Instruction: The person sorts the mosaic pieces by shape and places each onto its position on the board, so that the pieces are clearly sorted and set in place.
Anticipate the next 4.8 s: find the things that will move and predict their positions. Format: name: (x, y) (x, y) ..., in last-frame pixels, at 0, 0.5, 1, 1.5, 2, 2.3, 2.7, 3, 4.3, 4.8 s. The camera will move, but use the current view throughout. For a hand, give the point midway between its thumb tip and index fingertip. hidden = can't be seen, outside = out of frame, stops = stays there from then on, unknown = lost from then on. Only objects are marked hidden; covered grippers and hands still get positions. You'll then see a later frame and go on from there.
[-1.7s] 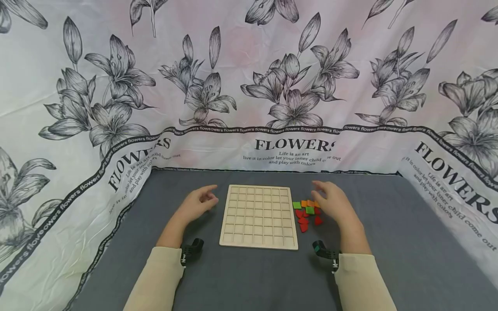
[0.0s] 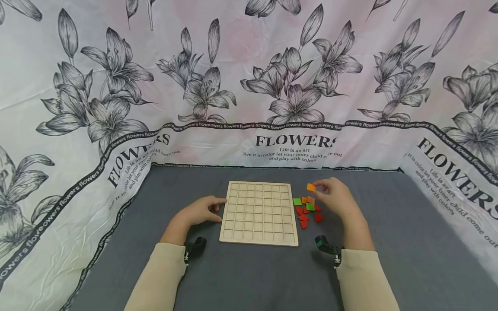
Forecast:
orange square tile: (311, 187) (283, 187) (253, 194) (242, 200) stops
right hand: (317, 189) (288, 188) (259, 195) (249, 199) (248, 200) (247, 203) (247, 201) (250, 194) (311, 196) (311, 198)

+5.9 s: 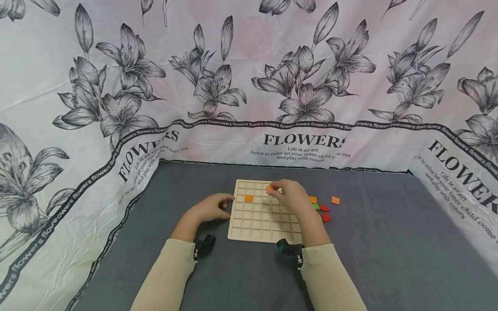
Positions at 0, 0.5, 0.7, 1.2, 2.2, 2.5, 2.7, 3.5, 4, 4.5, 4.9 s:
light orange square tile: (270, 189) (258, 199) stops
green square tile: (305, 201) (305, 201) (305, 201) (305, 201) (305, 201) (305, 201) (306, 202) (305, 188) (285, 185) (267, 199) (266, 200)
right hand: (272, 189) (261, 200) (261, 200) (261, 199) (300, 191) (308, 198) (309, 201) (309, 188) (289, 184) (272, 197) (271, 200)

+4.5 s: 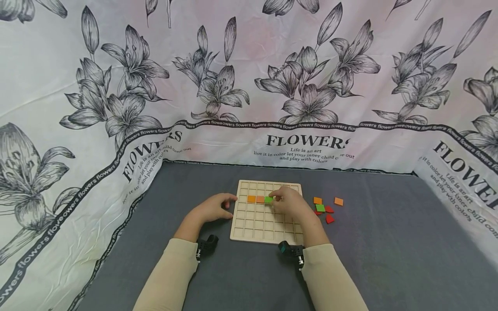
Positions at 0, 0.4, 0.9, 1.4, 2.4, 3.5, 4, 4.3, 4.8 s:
light orange square tile: (338, 201) (338, 201) (338, 201) (338, 201) hidden (338, 202) (331, 191) (319, 185) (297, 184)
right hand: (274, 198) (274, 201) (274, 196) (284, 188) (323, 185) (346, 202) (337, 191) (325, 184) (303, 185)

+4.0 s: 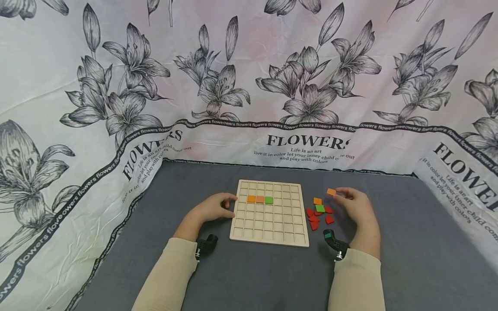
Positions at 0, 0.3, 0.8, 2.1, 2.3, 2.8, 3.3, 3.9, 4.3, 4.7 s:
light orange square tile: (331, 192) (319, 185) (297, 184) (278, 201) stops
right hand: (337, 192) (325, 185) (303, 185) (284, 199) (286, 194) (302, 186) (320, 191) (321, 200) stops

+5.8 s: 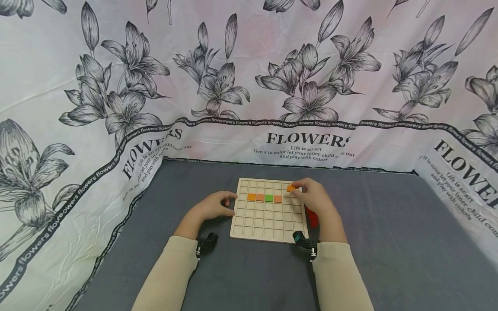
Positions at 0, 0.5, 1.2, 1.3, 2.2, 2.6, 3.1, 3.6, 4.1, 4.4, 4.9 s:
orange square tile: (291, 188) (287, 200) stops
green square tile: hidden hidden hidden hidden (317, 207) (318, 204) (310, 195) (297, 199) stops
right hand: (294, 188) (289, 198) (292, 194) (295, 192) (322, 207) (323, 205) (315, 194) (302, 198) stops

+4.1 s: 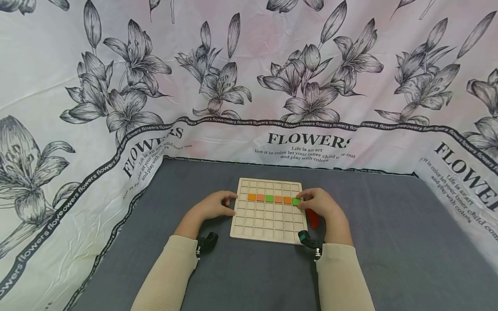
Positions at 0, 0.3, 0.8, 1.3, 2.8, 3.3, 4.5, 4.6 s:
red mosaic piece: (329, 209) (329, 209) (329, 209) (329, 209) (327, 202) (310, 184) (252, 204) (251, 204)
right hand: (300, 201) (300, 200) (300, 198) (318, 191) (329, 199) (312, 183) (257, 203) (257, 204)

